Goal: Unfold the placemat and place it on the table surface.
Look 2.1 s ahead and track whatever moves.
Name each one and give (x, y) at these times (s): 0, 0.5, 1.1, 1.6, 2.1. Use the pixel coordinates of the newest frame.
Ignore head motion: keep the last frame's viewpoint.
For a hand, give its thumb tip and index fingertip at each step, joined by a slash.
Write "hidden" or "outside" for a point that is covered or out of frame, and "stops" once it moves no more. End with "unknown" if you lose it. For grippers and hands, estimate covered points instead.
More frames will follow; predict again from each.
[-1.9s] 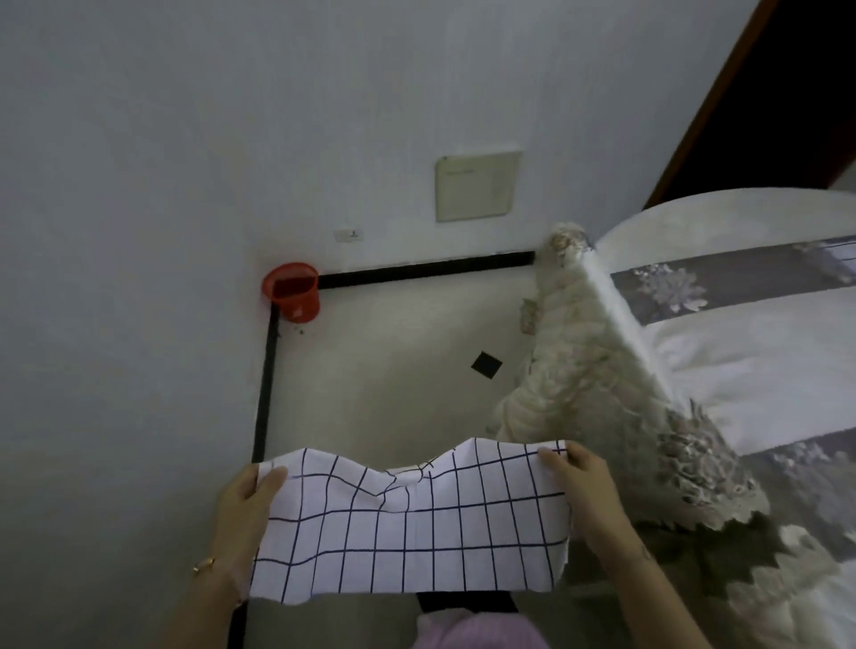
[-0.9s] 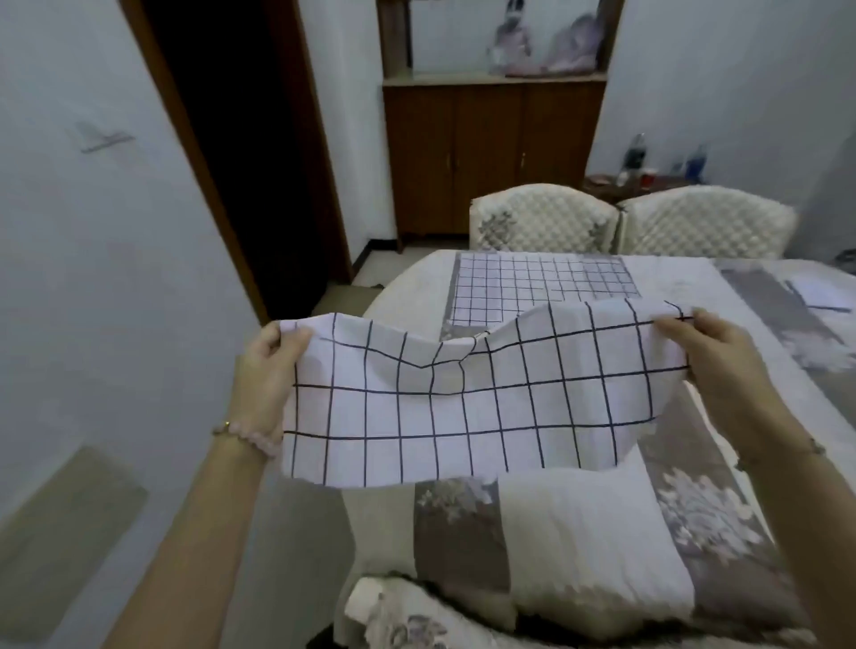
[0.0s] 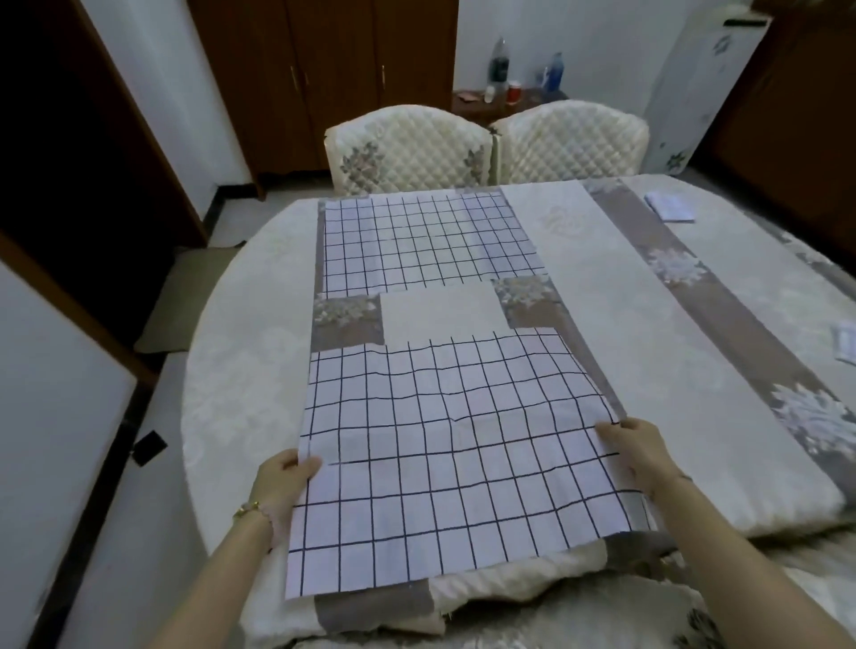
left hand: (319, 461)/(318, 474) (326, 464)/(311, 456) (422, 504)/(418, 506) (377, 406)/(373, 383) (441, 493)/(440, 471)
right hand: (598, 430)/(605, 444) (603, 427)/(618, 418) (549, 472)/(536, 439) (553, 472)/(535, 436) (536, 431)/(529, 417)

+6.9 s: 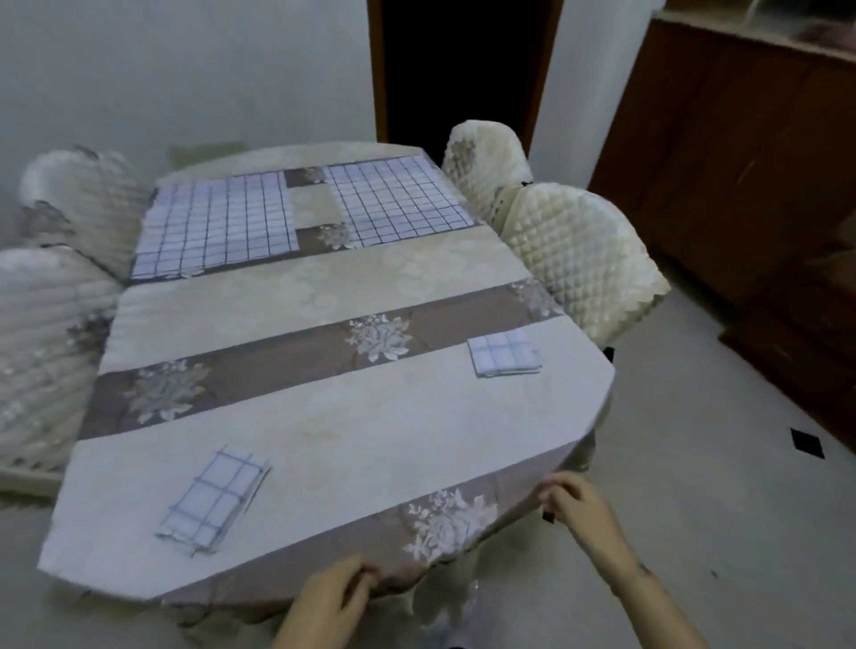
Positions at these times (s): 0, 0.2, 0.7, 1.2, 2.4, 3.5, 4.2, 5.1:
white grid-pattern placemat: (504, 353) (504, 353) (504, 353) (497, 349) (437, 427) (469, 430) (432, 456) (413, 470)
left hand: (375, 564)/(385, 568) (382, 493)/(391, 478) (382, 502)/(386, 493) (380, 478)/(387, 486) (409, 418)/(412, 426) (401, 474)/(412, 432) (392, 417)/(395, 428) (405, 442)/(403, 411)
right hand: (552, 493)/(536, 489) (531, 424)/(518, 421) (498, 376)/(495, 359) (497, 369)/(495, 372) (445, 395)/(439, 397) (474, 368)/(469, 368) (490, 370)/(487, 361) (394, 442)/(392, 403)

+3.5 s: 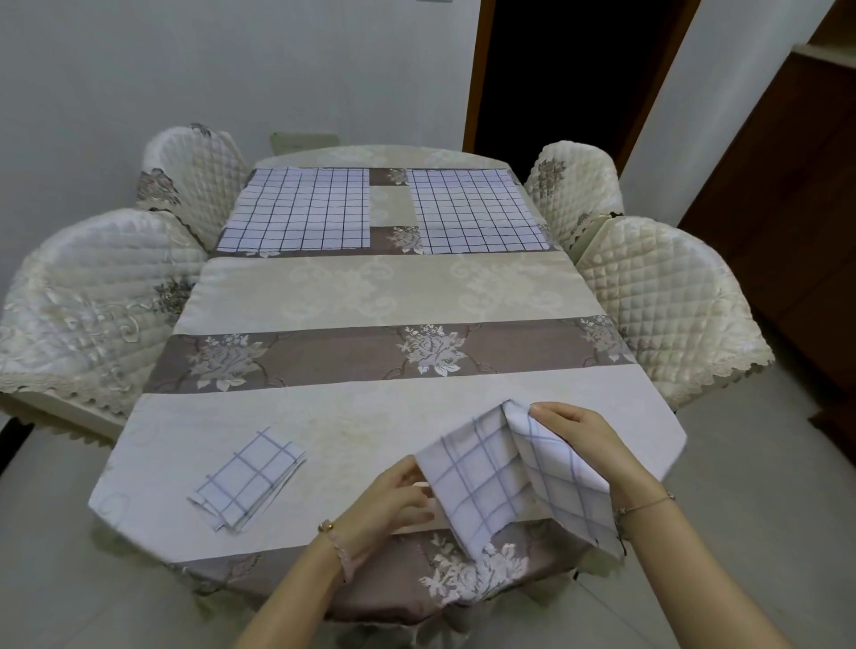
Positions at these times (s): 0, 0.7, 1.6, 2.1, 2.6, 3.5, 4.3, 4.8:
white grid-pattern placemat: (515, 475) (470, 495) (448, 508) (446, 467) (426, 457) (429, 449) (455, 474) (429, 450)
left hand: (434, 505)/(452, 461) (435, 441)/(436, 454) (445, 473)/(449, 439) (357, 422)/(362, 426) (305, 379)/(310, 389) (419, 513)/(416, 498) (443, 425)/(443, 438) (307, 349)/(306, 365)
right hand: (531, 408)/(526, 406) (549, 414)/(546, 402) (434, 472)/(439, 429) (521, 431)/(509, 443) (535, 388)/(534, 409) (525, 506)/(524, 509) (543, 477)/(541, 468) (585, 392)/(574, 394)

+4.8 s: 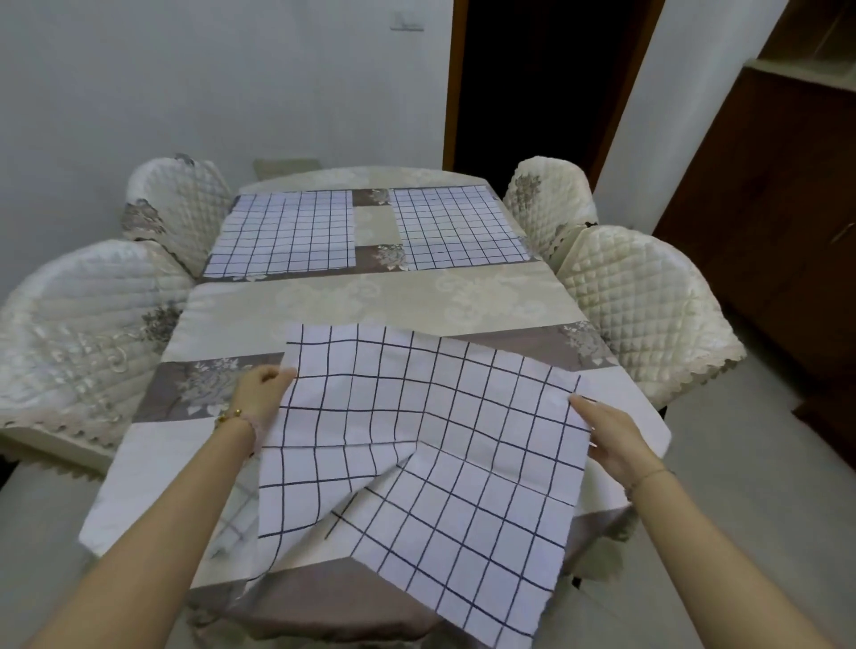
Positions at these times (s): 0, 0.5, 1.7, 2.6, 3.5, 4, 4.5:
white grid-pattern placemat: (421, 462) (414, 470) outside outside (771, 191) (624, 251) (544, 310)
left hand: (297, 368)/(297, 384) (280, 428)/(275, 434) (677, 587)/(682, 599) (806, 416)/(811, 428) (722, 161)/(712, 174) (621, 283)/(618, 296) (572, 381)/(576, 386)
right hand: (569, 395)/(559, 398) (543, 463)/(539, 472) outside outside (753, 143)/(754, 145) (590, 189)/(593, 195) (510, 245)/(509, 256)

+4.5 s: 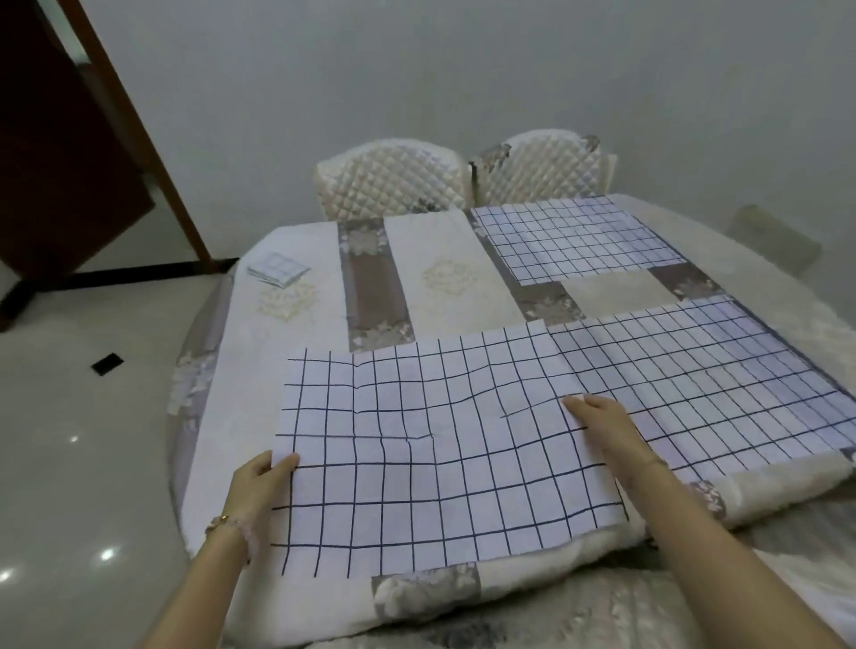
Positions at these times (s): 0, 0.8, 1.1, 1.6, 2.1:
left hand: (299, 454)/(299, 465) (290, 495)/(267, 481) (377, 489)/(377, 472) (415, 495)/(407, 490) (419, 489)/(414, 467)
right hand: (567, 401)/(557, 412) (559, 418)/(562, 405) (553, 412)/(545, 393) (507, 394)/(501, 377) (510, 481)/(496, 463)

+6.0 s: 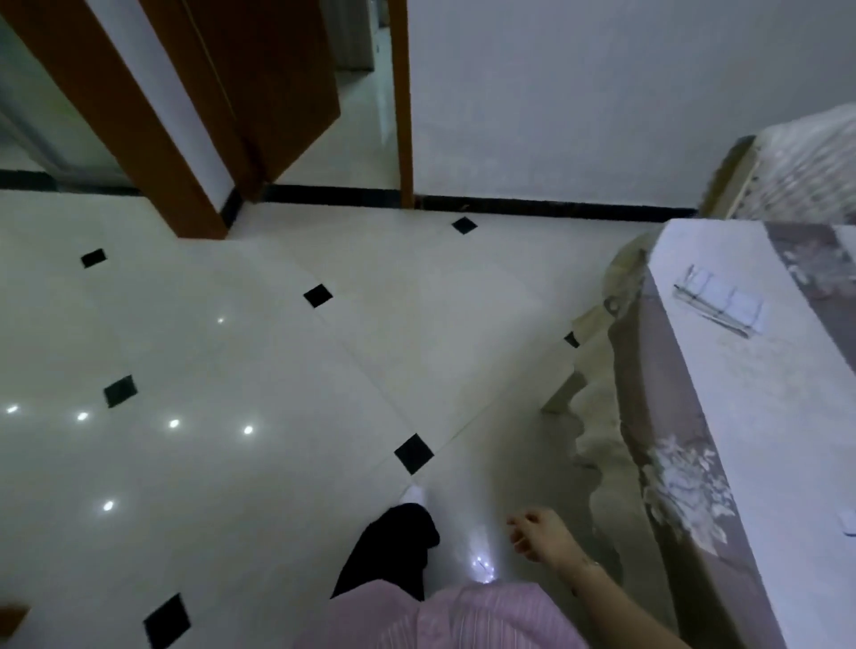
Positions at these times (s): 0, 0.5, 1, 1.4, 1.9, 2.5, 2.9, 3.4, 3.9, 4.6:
folded white checked placemat: (721, 300) (721, 300) (721, 300) (721, 300) (714, 296) (771, 263) (785, 250) (770, 260) (743, 288) (774, 252)

